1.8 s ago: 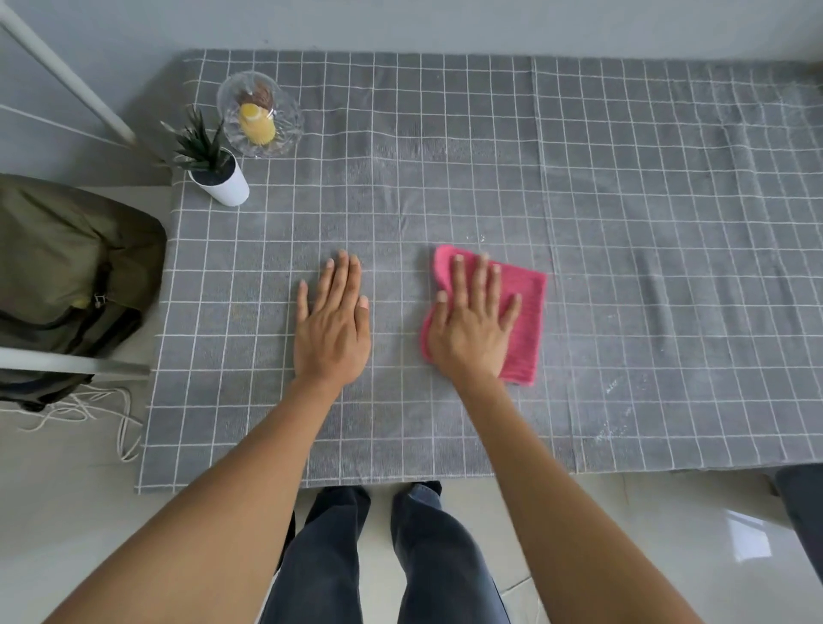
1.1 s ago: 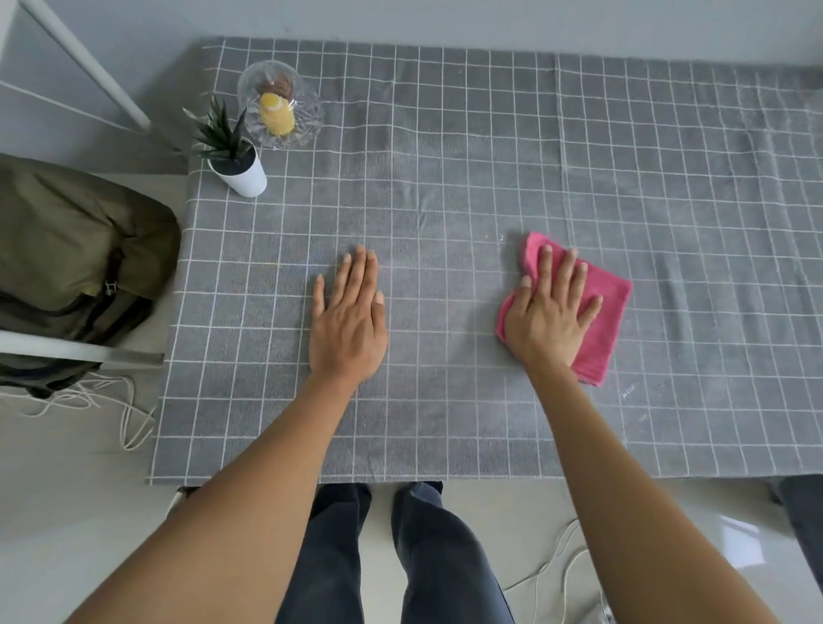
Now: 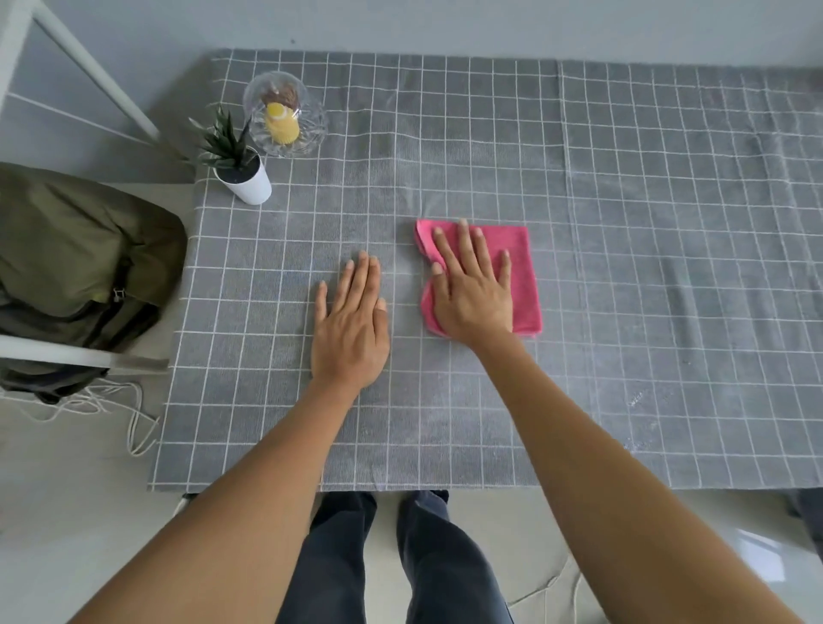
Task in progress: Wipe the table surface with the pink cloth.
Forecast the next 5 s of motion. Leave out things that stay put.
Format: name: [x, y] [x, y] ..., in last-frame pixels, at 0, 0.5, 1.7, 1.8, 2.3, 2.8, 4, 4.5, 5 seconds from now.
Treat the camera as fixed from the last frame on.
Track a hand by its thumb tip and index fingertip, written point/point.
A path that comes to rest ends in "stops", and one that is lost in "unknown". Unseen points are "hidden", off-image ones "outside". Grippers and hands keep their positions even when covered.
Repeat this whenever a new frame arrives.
pink cloth: [481, 279] [545, 278] [425, 255] [450, 247] [471, 226] [532, 212] [482, 249] [538, 289] [540, 338]
left hand: [376, 301]/[367, 260] [374, 300]/[366, 259] [316, 234]/[308, 195] [315, 235]/[308, 195] [315, 234]/[306, 195] [313, 235]/[305, 195] [315, 236]/[306, 196] [315, 236]/[308, 198] [412, 318]/[400, 277]
right hand: [438, 264]/[440, 228] [506, 248]/[525, 217] [382, 241]/[382, 205] [410, 232]/[411, 198] [433, 199]/[450, 168] [498, 190]/[506, 160] [447, 219]/[472, 190] [502, 270]/[507, 234] [497, 318]/[508, 278]

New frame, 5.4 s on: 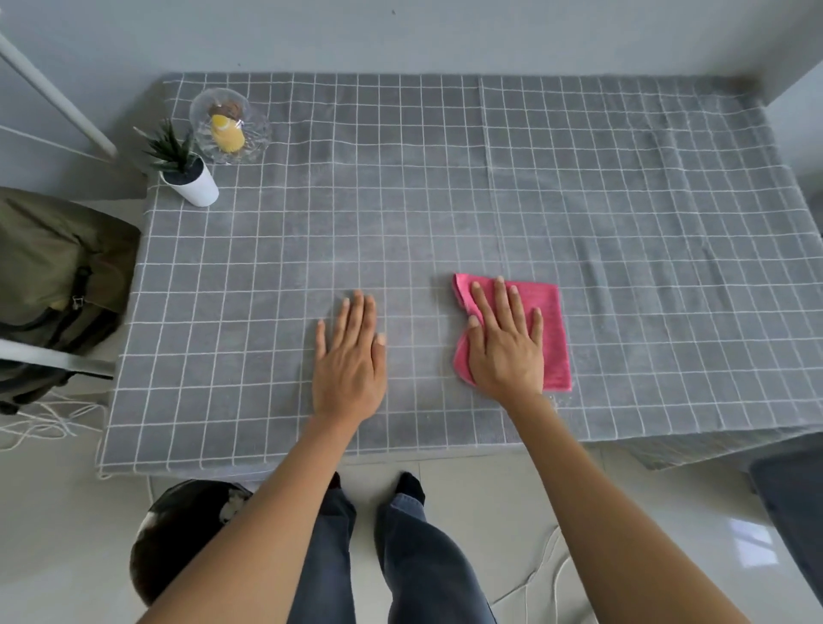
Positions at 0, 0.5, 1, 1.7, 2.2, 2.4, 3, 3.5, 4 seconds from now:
pink cloth: [512, 333] [452, 379] [511, 373] [618, 368] [542, 379] [611, 366] [545, 379] [612, 371] [625, 361]
left hand: [375, 336]/[363, 297] [373, 338]/[361, 297] [374, 337]/[363, 298] [439, 362]/[424, 321] stops
right hand: [476, 317]/[478, 283] [410, 376]/[409, 334] [475, 358]/[478, 318] [587, 347]/[594, 312] [505, 378]/[496, 338] [577, 348]/[575, 312] [510, 378]/[500, 339] [584, 338]/[602, 310] [589, 339]/[592, 304]

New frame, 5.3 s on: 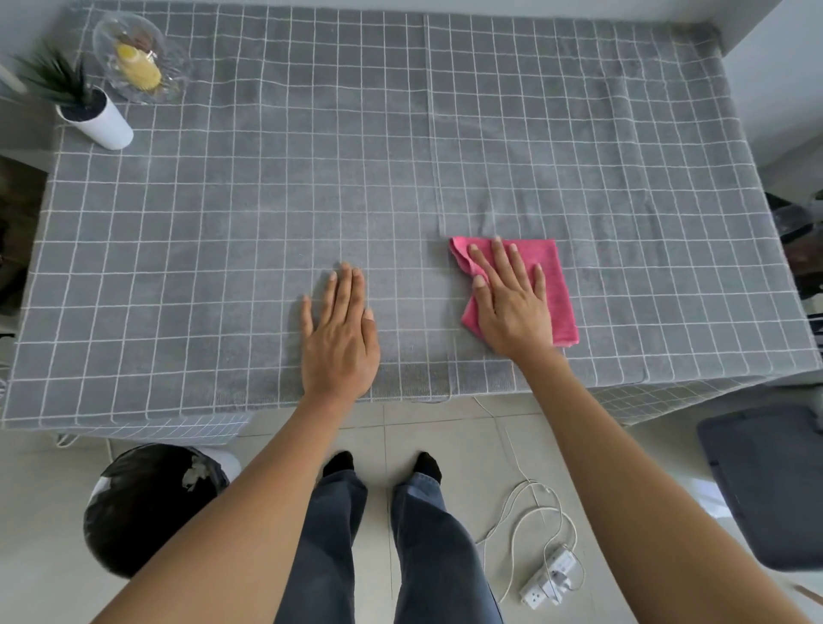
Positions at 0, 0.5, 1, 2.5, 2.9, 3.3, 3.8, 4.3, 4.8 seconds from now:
pink cloth: [516, 291] [518, 317] [560, 312] [447, 338] [601, 333] [561, 309] [484, 266] [457, 249] [527, 223]
left hand: [362, 313]/[351, 272] [364, 313]/[351, 271] [365, 313]/[352, 272] [363, 315]/[350, 273] [361, 313]/[349, 273] [358, 298]/[344, 260] [307, 247]/[294, 211] stops
right hand: [482, 275]/[479, 242] [482, 290]/[486, 257] [527, 288]/[535, 256] [406, 340]/[402, 296] [570, 308]/[587, 274] [531, 279]/[550, 249] [446, 252]/[451, 211] [419, 232]/[429, 193] [493, 203]/[505, 166]

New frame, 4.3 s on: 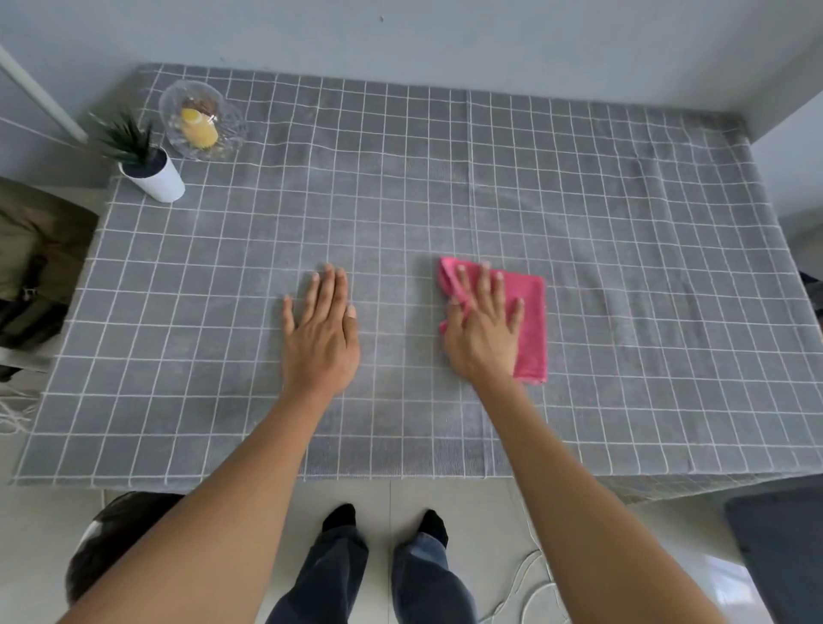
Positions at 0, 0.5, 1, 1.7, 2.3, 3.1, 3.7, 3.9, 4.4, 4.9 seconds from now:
pink cloth: [495, 319] [566, 297] [460, 265] [480, 240] [466, 212] [584, 245] [607, 284] [630, 303] [645, 333] [661, 354]
left hand: [343, 308]/[331, 269] [343, 309]/[332, 270] [346, 308]/[335, 269] [333, 212]/[325, 177] [349, 191]/[343, 158] [347, 191]/[342, 159] [493, 266]/[488, 229] [504, 278]/[499, 241] [505, 279]/[498, 242] [502, 363]/[488, 321]
right hand: [458, 300]/[469, 262] [531, 274]/[546, 240] [422, 257]/[418, 222] [443, 219]/[452, 186] [431, 186]/[446, 157] [554, 220]/[578, 195] [572, 264]/[581, 229] [593, 281]/[608, 245] [607, 308]/[615, 272] [622, 332]/[631, 295]

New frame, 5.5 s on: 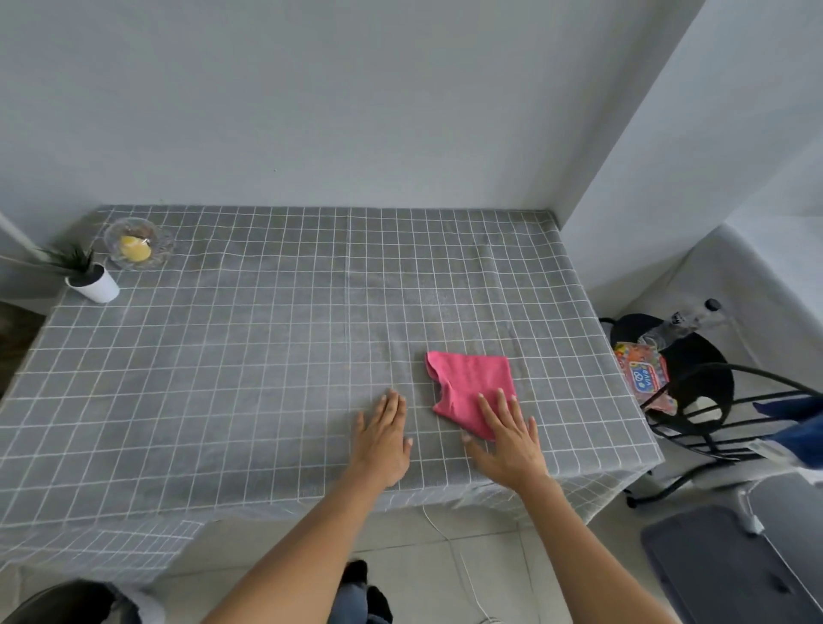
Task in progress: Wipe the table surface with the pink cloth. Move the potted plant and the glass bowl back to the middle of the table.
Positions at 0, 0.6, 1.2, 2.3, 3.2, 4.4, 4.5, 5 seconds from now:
pink cloth: [472, 390] [475, 387] [474, 378] [581, 360] [548, 423] [551, 419] [544, 417] [544, 417]
left hand: [410, 432]/[399, 391] [456, 424]/[455, 382] [482, 410]/[453, 371] [539, 375]/[544, 327] [530, 416]/[514, 384] [526, 404]/[505, 367] [506, 383]/[483, 349] [376, 352]/[347, 324]
right hand: [464, 433]/[483, 391] [505, 424]/[503, 382] [505, 396]/[496, 373] [620, 371]/[602, 331] [569, 416]/[559, 385] [571, 384]/[564, 359] [575, 371]/[568, 349] [457, 346]/[457, 322]

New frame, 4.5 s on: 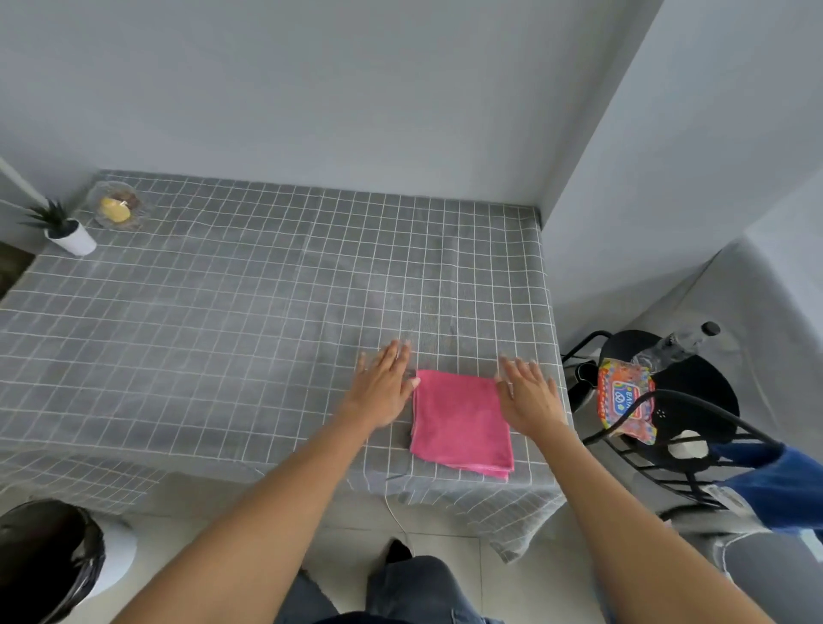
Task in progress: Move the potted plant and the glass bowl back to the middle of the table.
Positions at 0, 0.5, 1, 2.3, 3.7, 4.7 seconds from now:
small plant in white pot: [67, 233] [67, 233] [67, 233] [67, 233] [92, 214] [271, 236]
glass bowl with yellow item: [117, 206] [117, 206] [117, 206] [117, 206] [178, 223] [321, 257]
left hand: [418, 377]/[405, 340] [272, 326]/[258, 296] [60, 357]/[48, 330] [77, 249]/[36, 234] [101, 227]/[70, 204] [272, 252]/[248, 227]
right hand: [500, 376]/[504, 353] [363, 332]/[377, 309] [164, 330]/[187, 304] [117, 219]/[126, 176] [162, 244]/[188, 199] [298, 275]/[334, 236]

